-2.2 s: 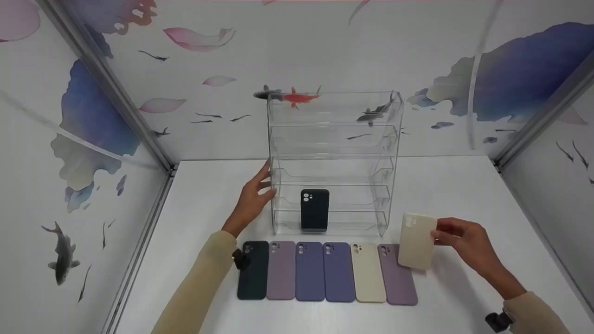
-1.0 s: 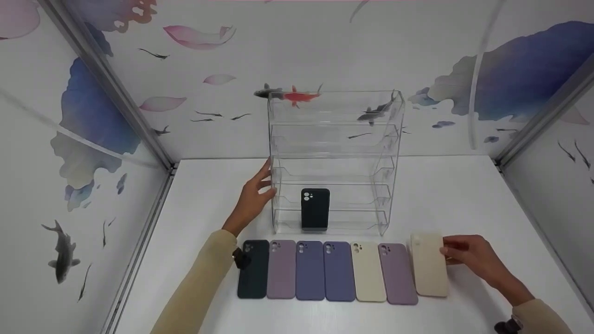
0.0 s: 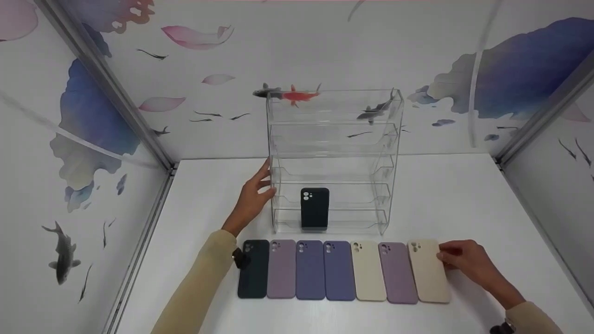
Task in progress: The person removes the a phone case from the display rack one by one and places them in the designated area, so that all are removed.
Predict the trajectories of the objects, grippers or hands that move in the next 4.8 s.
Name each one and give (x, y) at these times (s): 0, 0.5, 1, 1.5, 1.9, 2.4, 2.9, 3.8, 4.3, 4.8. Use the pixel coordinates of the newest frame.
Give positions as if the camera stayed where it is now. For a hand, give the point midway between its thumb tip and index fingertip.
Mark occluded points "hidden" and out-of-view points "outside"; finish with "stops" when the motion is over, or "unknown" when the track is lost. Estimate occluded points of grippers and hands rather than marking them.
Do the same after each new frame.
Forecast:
cream phone case: (429, 271) (428, 272) (427, 273) (426, 274) (424, 285) stops
right hand: (439, 252) (438, 254) (439, 255) (439, 254) (433, 241) (416, 233) (395, 224) (367, 210) (352, 204) (339, 200)

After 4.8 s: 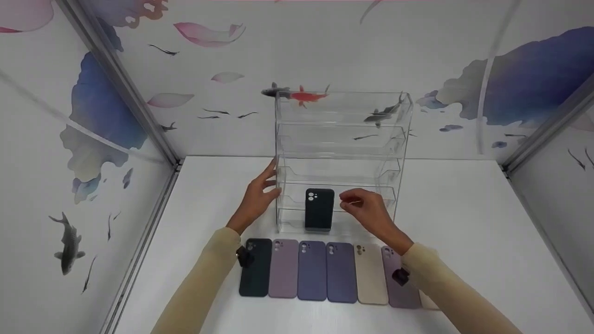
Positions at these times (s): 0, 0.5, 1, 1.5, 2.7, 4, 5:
dark green phone case: (319, 209) (319, 209) (318, 209) (328, 206) (373, 214) (416, 219) (425, 221)
right hand: (343, 202) (336, 199) (334, 200) (345, 199) (390, 207) (437, 209) (444, 208)

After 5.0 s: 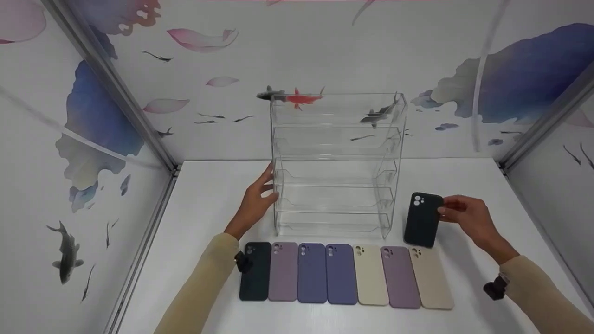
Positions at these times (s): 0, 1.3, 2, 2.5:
right hand: (442, 207) (430, 202) stops

